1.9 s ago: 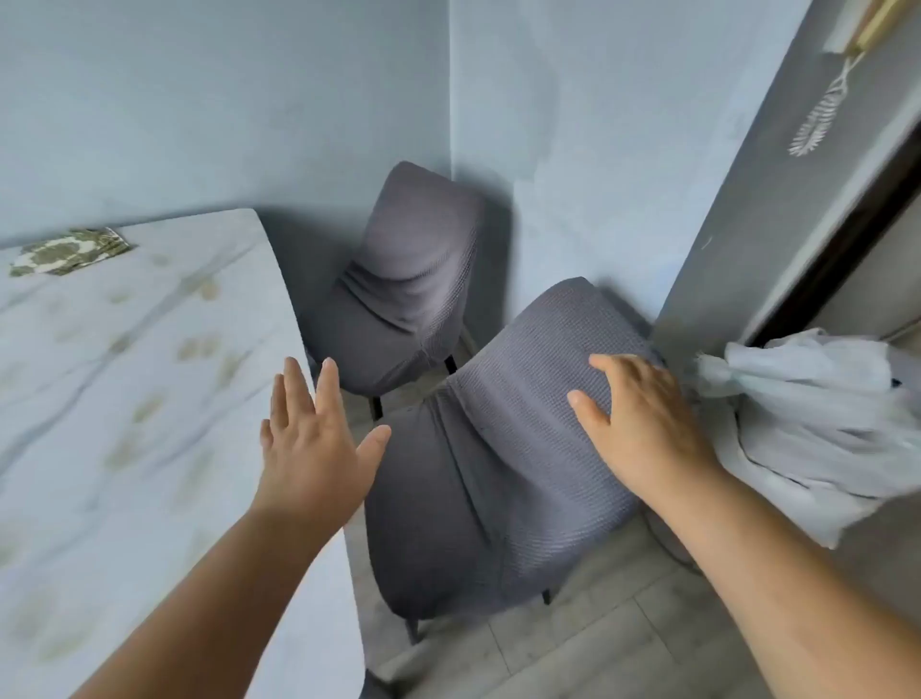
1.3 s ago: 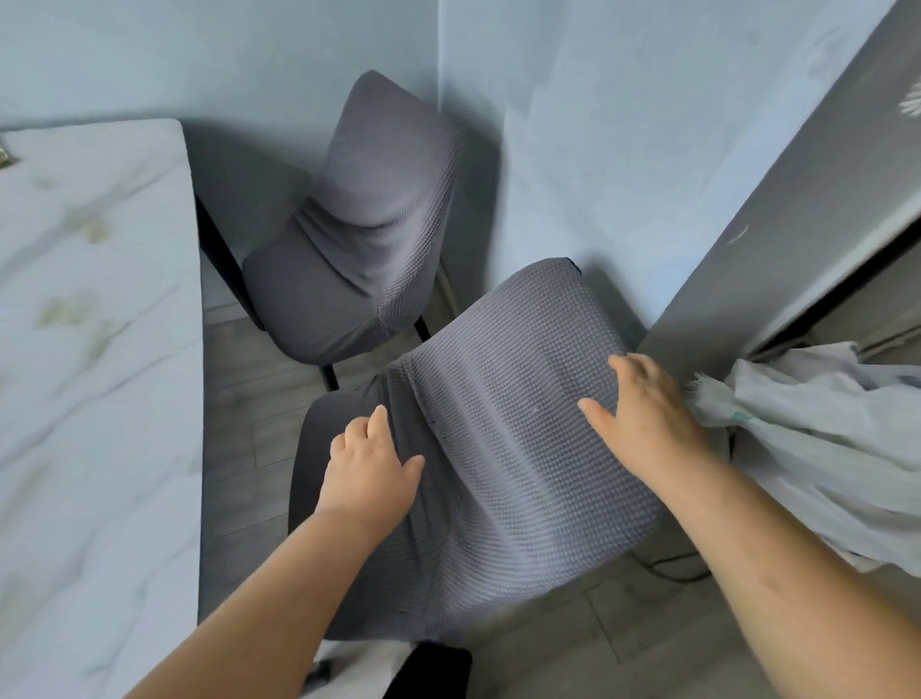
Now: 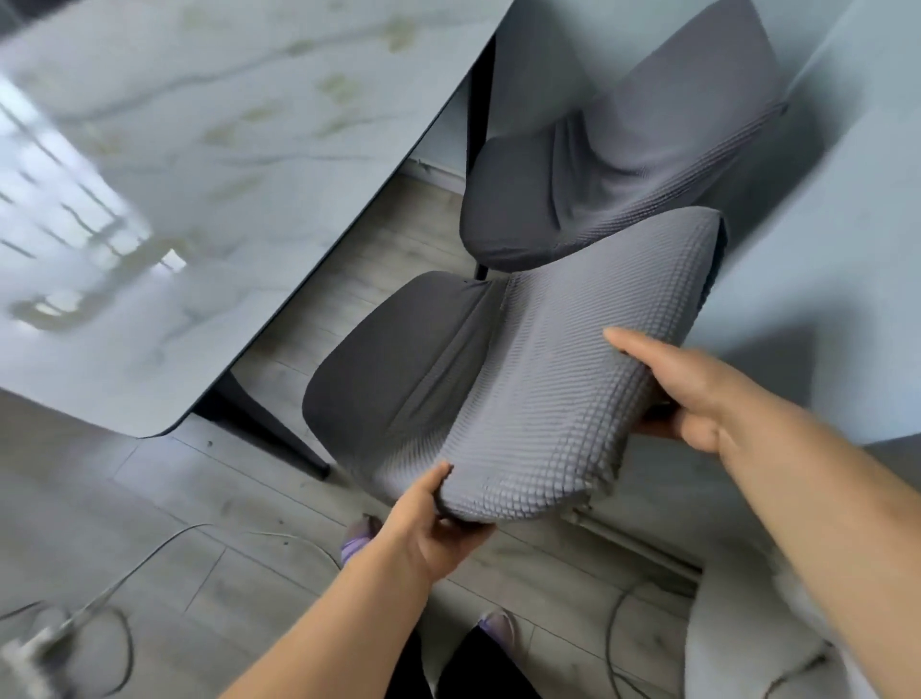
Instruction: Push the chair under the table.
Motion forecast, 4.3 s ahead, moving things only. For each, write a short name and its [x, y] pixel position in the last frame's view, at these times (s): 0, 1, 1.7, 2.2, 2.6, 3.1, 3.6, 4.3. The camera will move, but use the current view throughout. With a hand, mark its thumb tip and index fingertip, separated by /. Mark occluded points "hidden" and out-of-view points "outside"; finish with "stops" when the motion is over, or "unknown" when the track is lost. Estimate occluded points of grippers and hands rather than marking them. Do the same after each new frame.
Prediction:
gray covered dining chair: [504, 389] [439, 287] [399, 263] [393, 265] [394, 270] [400, 281] [392, 279] [380, 263]
left hand: [464, 462]/[483, 482] [336, 349]/[356, 350] [293, 342]/[304, 338] [287, 347]/[296, 343] [292, 355]/[297, 349] [301, 361]/[306, 358] [314, 359]/[317, 355] [301, 344]/[309, 341]
right hand: [599, 337]/[596, 356] [439, 224]/[437, 227] [388, 221]/[395, 232] [374, 229]/[381, 238] [378, 245]/[385, 246] [387, 272]/[395, 278] [408, 251]/[405, 250] [397, 236]/[397, 235]

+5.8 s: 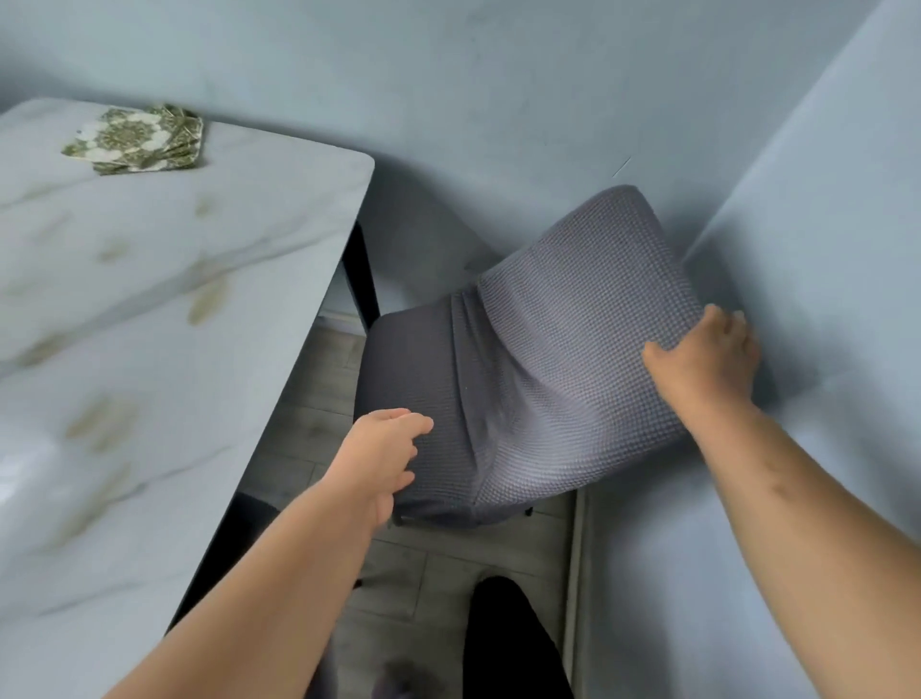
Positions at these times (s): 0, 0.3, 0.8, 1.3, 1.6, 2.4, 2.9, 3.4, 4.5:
gray covered dining chair: [525, 375] [530, 365] [473, 343] [427, 350] [442, 343] [420, 331] [392, 295] [381, 300] [382, 292]
left hand: [431, 423]/[421, 415] [459, 396]/[448, 400] [464, 402]/[471, 419] [434, 410]/[453, 415] [437, 411]/[450, 413] [352, 393]/[374, 390] [323, 383]/[331, 380] [314, 398]/[321, 395] [323, 388]/[336, 389]
right hand: [648, 345]/[715, 313] [647, 326]/[692, 331] [516, 297]/[526, 314] [454, 225]/[482, 263] [449, 231]/[473, 256] [408, 244]/[414, 258] [390, 231]/[391, 236] [378, 260]/[380, 264] [387, 266]/[390, 276]

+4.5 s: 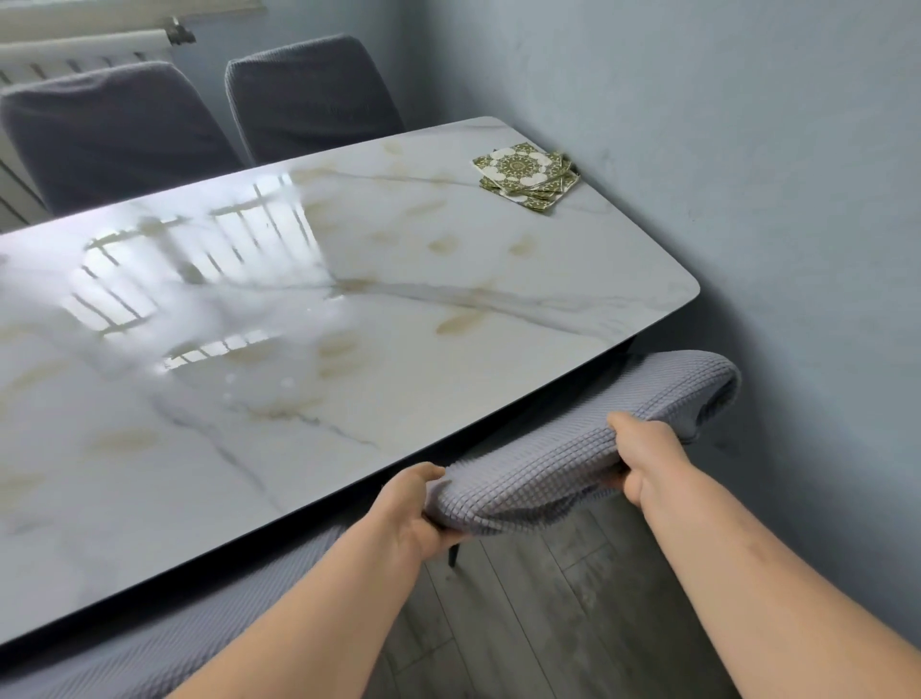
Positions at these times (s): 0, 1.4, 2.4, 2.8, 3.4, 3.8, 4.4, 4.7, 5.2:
gray covered dining chair: [576, 447] [551, 439] stops
gray covered dining chair: [118, 134] [118, 134] [118, 134] [118, 134] [118, 134] [118, 134] [118, 134] [100, 157] [96, 151]
left hand: [453, 479]/[464, 487] outside outside outside outside outside outside [41, 75]/[39, 81] [64, 89]/[60, 93]
right hand: [609, 419]/[605, 427] [102, 522]/[152, 469] outside outside outside outside outside [10, 81]/[23, 96] outside

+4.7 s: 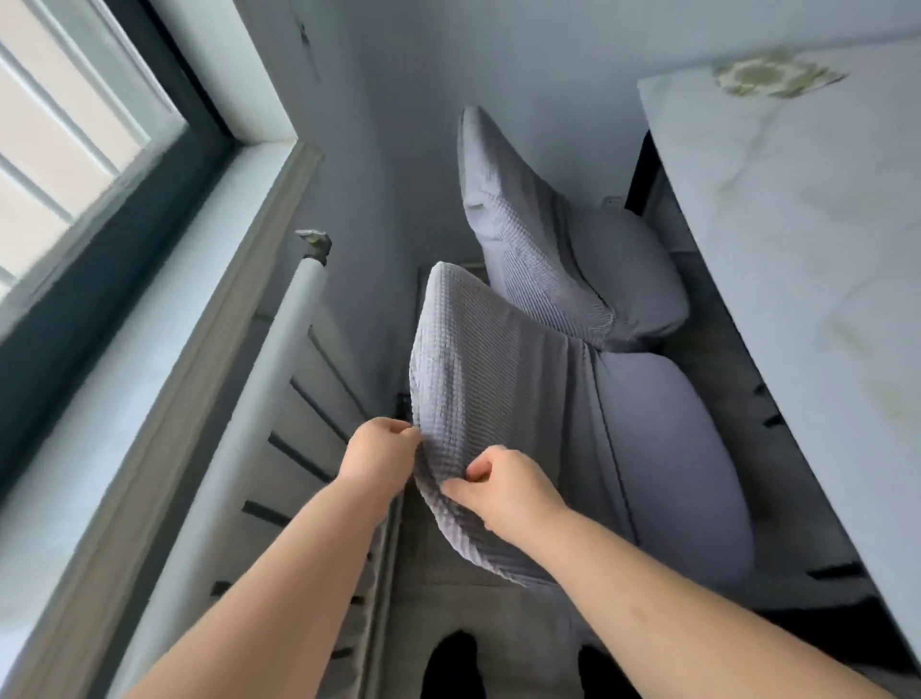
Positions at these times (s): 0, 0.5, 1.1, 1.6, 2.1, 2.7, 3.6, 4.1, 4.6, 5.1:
gray covered dining chair: [561, 440] [536, 445] [546, 448] [572, 441] [635, 447] [636, 411] [699, 401] [685, 417] [687, 428] [699, 342]
left hand: [416, 431]/[423, 442] [410, 429]/[406, 443] [464, 376]/[462, 370] [501, 366]/[502, 342] [675, 308]/[620, 321] [677, 286]/[646, 298] [704, 301]/[709, 303] [688, 340]/[689, 343] [701, 348]/[686, 358] [658, 212]/[631, 225]
right hand: [442, 477]/[466, 477] [443, 554]/[451, 576] [511, 521]/[506, 532] [571, 519]/[551, 522] [704, 538]/[673, 527] [753, 510]/[710, 494] [828, 537]/[800, 528] [793, 551]/[795, 555] [795, 547]/[785, 546] [752, 274]/[739, 284]

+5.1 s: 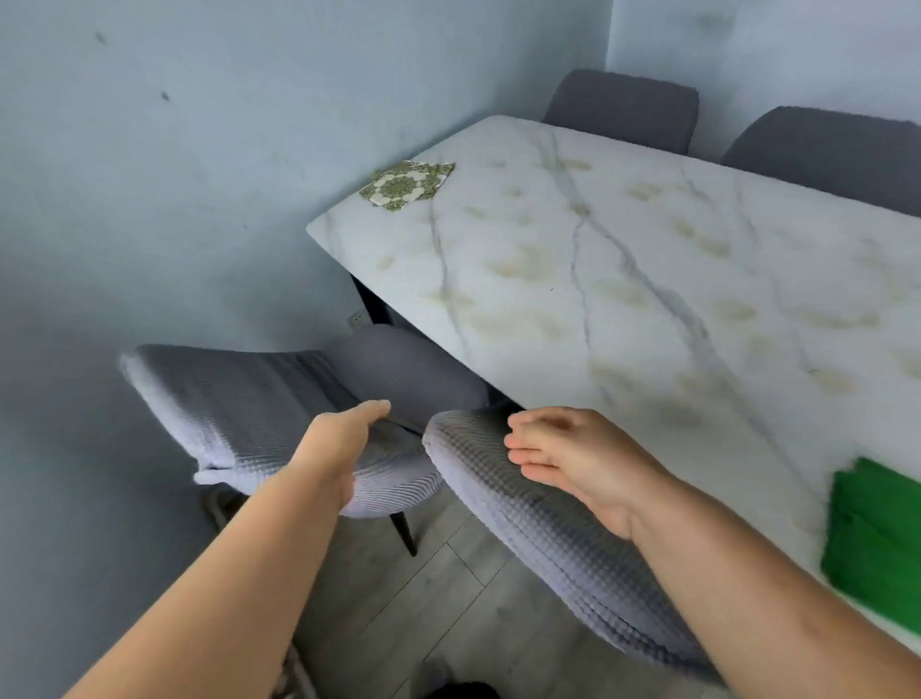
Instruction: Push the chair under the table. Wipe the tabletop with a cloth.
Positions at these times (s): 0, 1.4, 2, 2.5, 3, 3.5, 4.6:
gray covered dining chair: [302, 411] [281, 353] [301, 322] [315, 312] [328, 318] [323, 324] [356, 322]
left hand: [394, 400]/[377, 412] [224, 340]/[228, 335] [273, 293]/[270, 290] [297, 289]/[295, 287] [307, 310]/[305, 304] [296, 299]/[295, 309] [548, 319]/[561, 298]
right hand: [521, 432]/[513, 431] [349, 396]/[335, 406] [380, 363]/[382, 371] [387, 350]/[381, 347] [397, 361]/[394, 356] [397, 360]/[393, 361] [754, 463]/[809, 474]

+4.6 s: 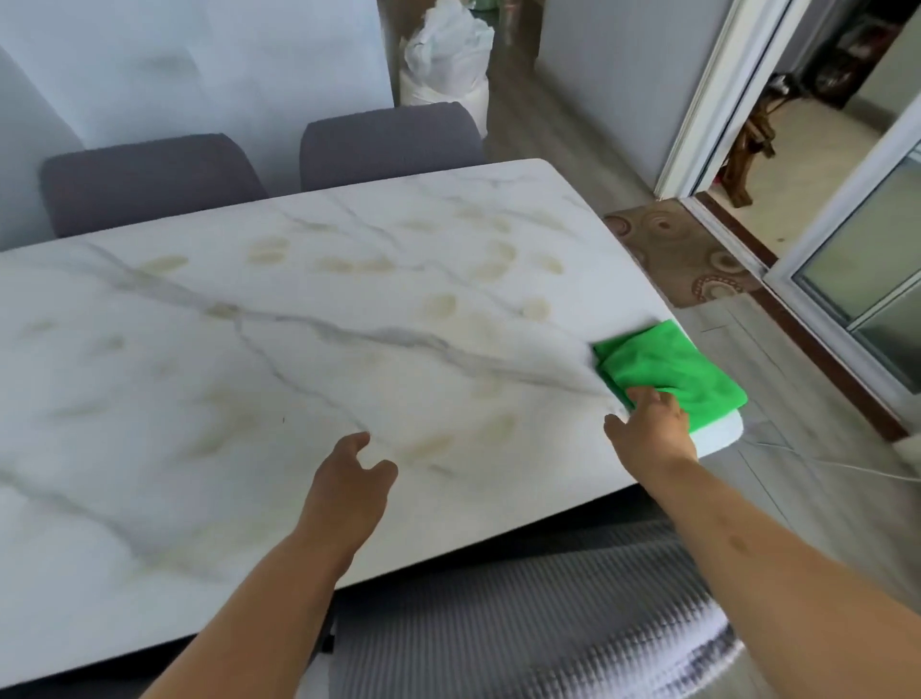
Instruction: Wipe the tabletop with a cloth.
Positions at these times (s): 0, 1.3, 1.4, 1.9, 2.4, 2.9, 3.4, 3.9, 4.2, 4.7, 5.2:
green cloth: [671, 375] [162, 441] [68, 440] [79, 500] [63, 457] [45, 449] [49, 445] [47, 400] outside outside outside
left hand: [385, 463]/[365, 426] [30, 569]/[43, 528] outside outside outside outside outside outside outside outside outside
right hand: [612, 417]/[634, 391] [226, 417]/[221, 438] [119, 460]/[140, 461] [47, 508]/[81, 467] [54, 458]/[75, 420] [38, 447]/[62, 412] [32, 447]/[72, 413] [31, 413]/[75, 381] outside outside outside

